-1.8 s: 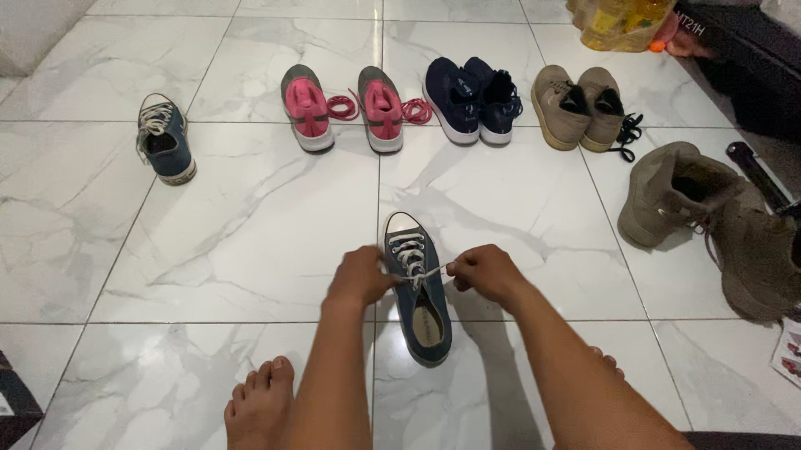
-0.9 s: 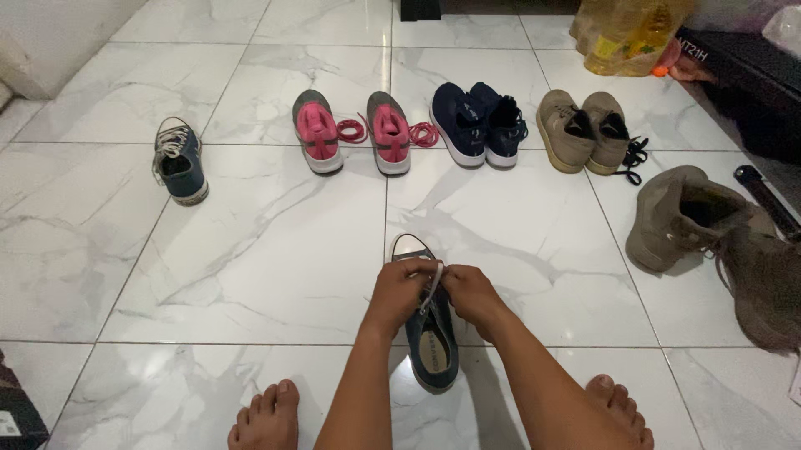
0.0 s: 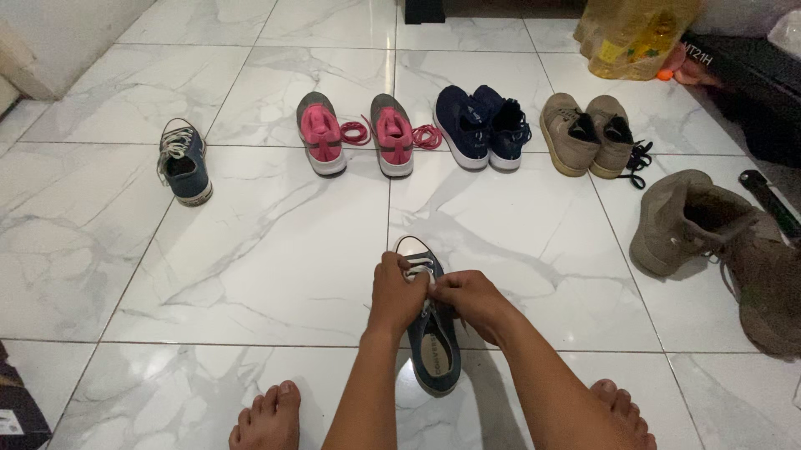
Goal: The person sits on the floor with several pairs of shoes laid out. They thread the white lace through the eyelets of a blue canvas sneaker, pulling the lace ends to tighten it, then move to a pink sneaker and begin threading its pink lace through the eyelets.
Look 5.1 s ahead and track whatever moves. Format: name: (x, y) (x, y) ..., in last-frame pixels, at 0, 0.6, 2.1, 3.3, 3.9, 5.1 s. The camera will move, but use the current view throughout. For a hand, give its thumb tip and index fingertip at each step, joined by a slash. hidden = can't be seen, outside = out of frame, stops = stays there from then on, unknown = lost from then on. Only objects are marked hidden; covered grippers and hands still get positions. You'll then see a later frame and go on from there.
left hand: (423, 272)/(404, 262) (418, 328)/(405, 336) (396, 292)/(396, 294) (424, 293)/(421, 299) (424, 292)/(423, 286) (423, 298)/(414, 305)
right hand: (431, 288)/(427, 298) (446, 273)/(434, 278) (436, 284)/(431, 296) (434, 291)/(431, 295) (427, 308)/(437, 313) (446, 287)/(442, 291)

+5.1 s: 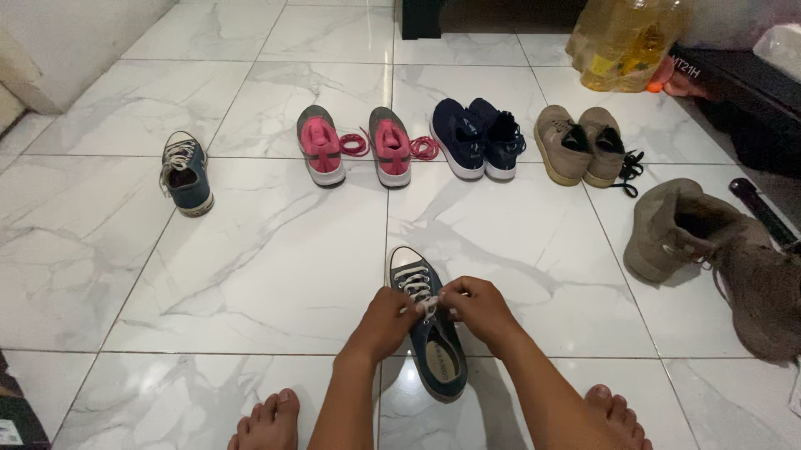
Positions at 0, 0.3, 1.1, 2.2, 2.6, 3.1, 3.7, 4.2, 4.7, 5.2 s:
blue canvas sneaker: (427, 325) (427, 325) (383, 281) (257, 182) (243, 169) (222, 157) stops
white shoelace: (422, 295) (422, 302) (214, 141) stops
pink and gray sneaker: (320, 145) (320, 145) (320, 145) (320, 145) (320, 145) (320, 145) (315, 160) (305, 164) (312, 169) (383, 262)
pink shoelace: (353, 144) (353, 144) (353, 144) (353, 144) (353, 144) (353, 144) (353, 144) (356, 145) (342, 182) (390, 234)
left hand: (422, 306)/(412, 313) (413, 314)/(408, 329) (380, 298)/(361, 277) (244, 191)/(236, 193) (244, 185)/(234, 179) (258, 147)/(253, 138) (316, 161)/(302, 144) (303, 169)/(290, 149) (314, 182)/(309, 161) (374, 257)/(374, 236)
right hand: (444, 295)/(440, 299) (462, 300)/(454, 308) (415, 295)/(418, 295) (277, 184)/(283, 197) (265, 187)/(268, 193) (270, 137)/(268, 130) (330, 164)/(327, 143) (332, 160)/(333, 159) (350, 192)/(351, 191) (412, 291)/(418, 282)

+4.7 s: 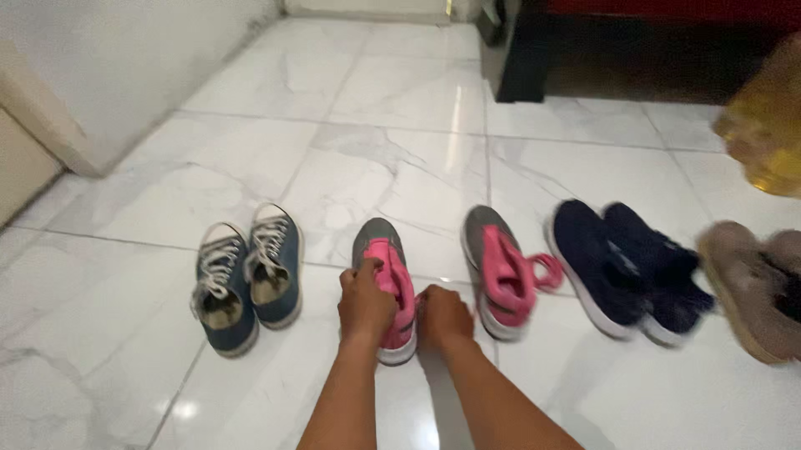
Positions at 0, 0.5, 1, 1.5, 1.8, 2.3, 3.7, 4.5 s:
pink and gray sneaker: (387, 288) outside outside outside outside outside outside outside
pink shoelace: (422, 301) (497, 413) outside outside outside outside outside outside
left hand: (385, 297)/(379, 265) (462, 425)/(462, 391) outside outside (617, 449)/outside (441, 380)/(426, 388) outside outside
right hand: (426, 305)/(426, 300) outside outside (787, 424)/(776, 417) outside (777, 424)/outside outside outside

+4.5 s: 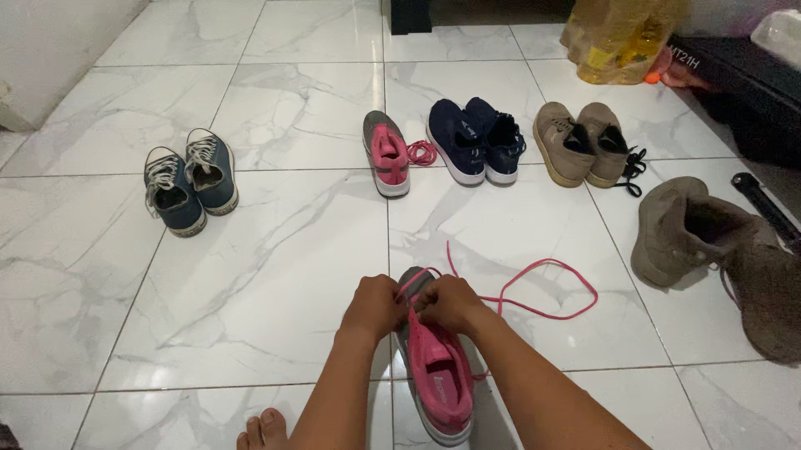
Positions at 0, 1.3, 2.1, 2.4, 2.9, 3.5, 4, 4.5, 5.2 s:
pink shoelace: (519, 285) (519, 282) (516, 284) (514, 284) (514, 283) (512, 279) (464, 234) (480, 242) (432, 209)
left hand: (402, 305)/(398, 305) (427, 304)/(403, 316) (426, 314)/(405, 304) (424, 305)/(412, 290) (430, 309)/(391, 282) (436, 264)/(415, 250) (405, 185)/(403, 188) (410, 186)/(411, 182) (303, 198)/(314, 209)
right hand: (423, 320)/(421, 311) (417, 313)/(420, 305) (426, 327)/(427, 313) (425, 316)/(429, 303) (427, 324)/(438, 319) (491, 327)/(503, 294) (444, 299)/(444, 271) (408, 230)/(425, 201) (558, 207)/(541, 222)

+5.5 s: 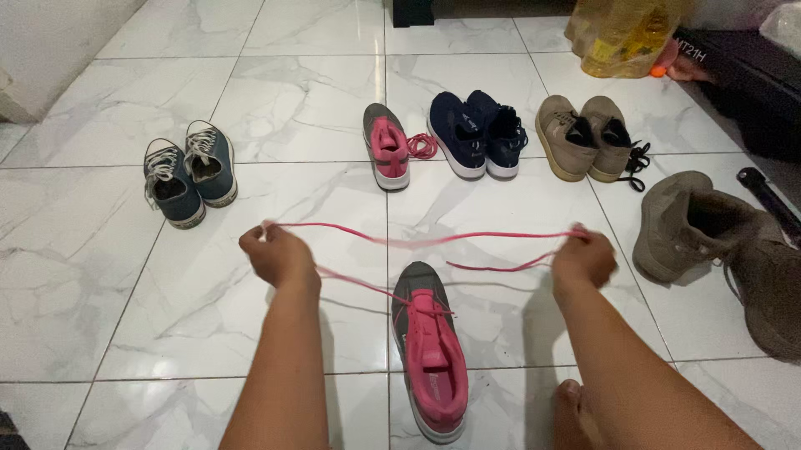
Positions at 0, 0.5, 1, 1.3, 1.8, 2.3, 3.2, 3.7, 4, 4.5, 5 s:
pink shoelace: (425, 241) (415, 258) (399, 217) (383, 203) (379, 255) (418, 199) (340, 259) (361, 259) stops
left hand: (269, 218)/(265, 231) (443, 220)/(428, 229) (384, 197)/(390, 198) (283, 173)/(298, 174) (423, 200)/(419, 202) (400, 166)/(397, 177) (411, 245)/(411, 238) (427, 304)/(423, 300) (429, 306)/(430, 304) (442, 317)/(432, 309) (448, 320)/(433, 309)
right hand: (578, 226)/(575, 237) (448, 208)/(448, 210) (463, 218)/(466, 222) (503, 247)/(506, 250) (421, 234)/(424, 213) (467, 276)/(471, 284) (453, 297)/(448, 297) (440, 297)/(446, 302) (430, 297)/(449, 302) (439, 297)/(447, 303) (440, 299)/(447, 305)

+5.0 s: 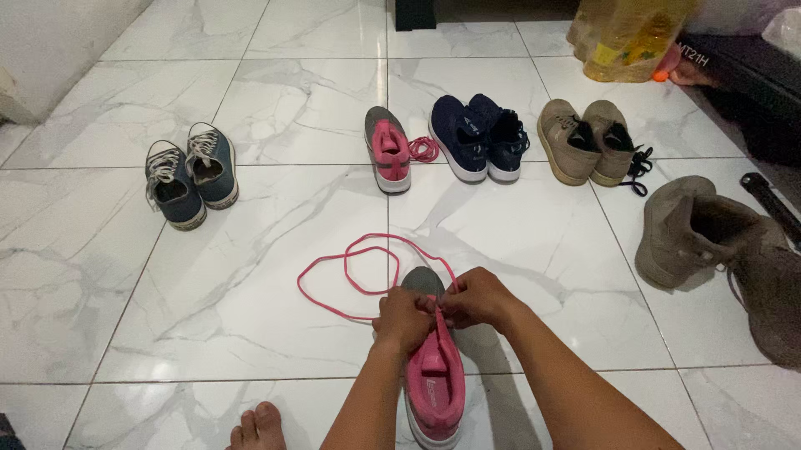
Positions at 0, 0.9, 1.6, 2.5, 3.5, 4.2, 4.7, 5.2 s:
pink and gray sneaker: (433, 357) (430, 362) (432, 361) (427, 365) (436, 363) (421, 366) stops
pink shoelace: (360, 257) (359, 258) (360, 259) (358, 262) (349, 274) (358, 267) stops
left hand: (448, 324)/(433, 314) (437, 322)/(430, 314) (436, 324)/(430, 313) (417, 312)/(420, 300) (438, 330)/(434, 307) (421, 332)/(422, 308) (425, 335)/(423, 317) (411, 330)/(426, 313)
right hand: (441, 304)/(448, 309) (437, 307)/(443, 302) (435, 313)/(448, 305) (429, 314)/(422, 305) (396, 243)/(400, 249) (424, 329)/(423, 325) (435, 330)/(438, 322) (435, 330)/(433, 325)

